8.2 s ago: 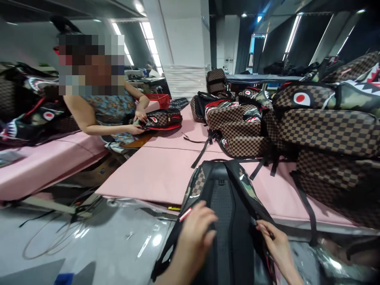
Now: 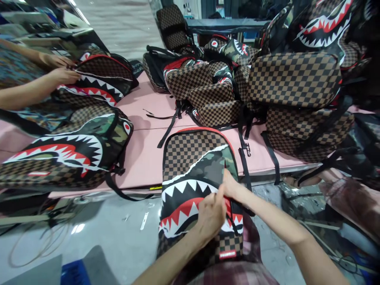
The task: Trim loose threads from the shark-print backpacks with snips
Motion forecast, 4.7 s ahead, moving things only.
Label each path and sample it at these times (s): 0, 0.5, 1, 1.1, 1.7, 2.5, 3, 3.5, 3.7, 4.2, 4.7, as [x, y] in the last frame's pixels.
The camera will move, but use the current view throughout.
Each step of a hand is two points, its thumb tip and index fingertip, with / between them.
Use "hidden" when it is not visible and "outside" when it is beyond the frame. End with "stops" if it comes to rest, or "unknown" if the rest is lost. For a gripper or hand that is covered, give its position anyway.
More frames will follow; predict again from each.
checkered shark-print backpack: [201, 194] [196, 196] [200, 200] [199, 199] [201, 198] [188, 200] [185, 205] [185, 207] [185, 208] [185, 204] [180, 208]
small dark thread snips: hidden hidden hidden hidden [248, 146] [203, 154] [169, 168] [165, 168] [165, 168] [177, 161] [246, 145]
left hand: [220, 199]/[224, 182] [219, 205]/[229, 188] [189, 183]/[192, 176] [167, 172]/[169, 169] [168, 168]/[168, 171] [149, 171]/[150, 179] [159, 174]/[164, 173] [162, 172]/[165, 174] [161, 172]/[164, 174] [145, 169]/[146, 169] [176, 155]/[184, 150]

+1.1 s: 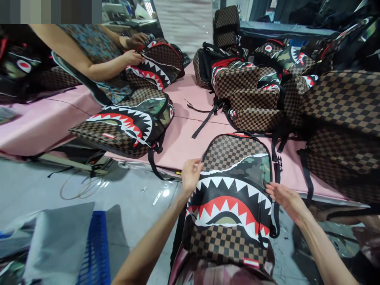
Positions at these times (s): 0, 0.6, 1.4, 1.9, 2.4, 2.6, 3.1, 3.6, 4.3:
checkered shark-print backpack: [232, 202] [230, 200] [224, 200] [219, 204] [218, 205] [218, 206] [220, 203] [221, 207] [228, 198]
small dark thread snips: hidden [282, 162] [245, 159] [209, 163] [206, 162] [206, 162] [219, 159] [296, 164] [281, 237]
left hand: [207, 166]/[208, 163] [206, 162]/[204, 164] [192, 160]/[191, 168] [198, 165]/[201, 166] [200, 164]/[201, 167] [200, 163]/[201, 167] [186, 157]/[186, 157] [226, 155]/[231, 151] [191, 217]/[194, 229]
right hand: [275, 186]/[270, 184] [284, 165]/[285, 164] [247, 156]/[246, 155] [210, 164]/[210, 161] [205, 165]/[207, 165] [206, 164]/[207, 165] [217, 162]/[217, 159] [284, 162]/[283, 158] [266, 238]/[263, 239]

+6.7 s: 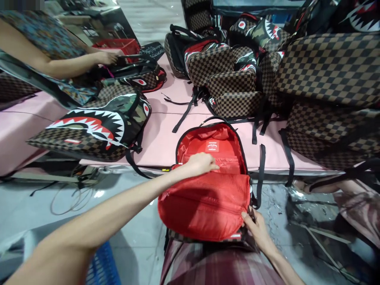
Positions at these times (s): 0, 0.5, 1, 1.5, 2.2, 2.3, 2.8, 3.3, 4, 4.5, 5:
checkered shark-print backpack: [208, 184] [208, 183] [211, 183] [206, 184] [208, 184] [208, 184] [209, 183] [208, 186] [209, 185] [213, 188] [212, 205]
small dark thread snips: [252, 215] [252, 214] [254, 214] [252, 208] [252, 205] [254, 207] [254, 211] [254, 215] [240, 163] [256, 191] [246, 227]
left hand: [216, 169]/[208, 173] [232, 166]/[226, 170] [228, 168]/[225, 167] [200, 149]/[201, 153] [207, 160]/[214, 151] [203, 155]/[208, 147] [163, 180]/[169, 179] [180, 201]/[182, 191] [229, 246]/[238, 233] unknown
right hand: [242, 214]/[243, 221] [243, 210]/[244, 219] [244, 212]/[244, 219] [242, 209]/[243, 217] [243, 207]/[243, 213] [245, 208]/[246, 215] unknown

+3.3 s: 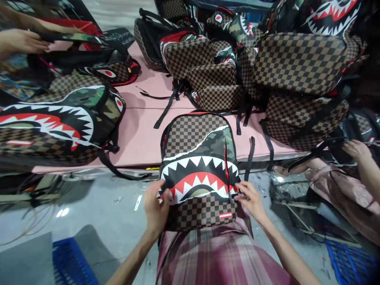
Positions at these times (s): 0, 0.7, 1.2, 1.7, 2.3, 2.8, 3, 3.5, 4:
checkered shark-print backpack: [199, 174] [199, 173] [203, 176] [204, 184] [198, 184] [216, 171] [228, 169] [225, 168] [223, 166]
small dark thread snips: [242, 194] [227, 150] [243, 173] [236, 195] [200, 181] [261, 148] [271, 147] [228, 182] [225, 185]
left hand: [172, 191]/[173, 182] [222, 224]/[230, 212] unknown
right hand: [237, 192]/[234, 183] [226, 149]/[222, 147] [238, 165]/[233, 163] [230, 183]/[213, 173] [199, 171]/[184, 167] [250, 149]/[249, 151] [265, 144]/[264, 143] [221, 182]/[216, 180] [221, 184]/[216, 182]

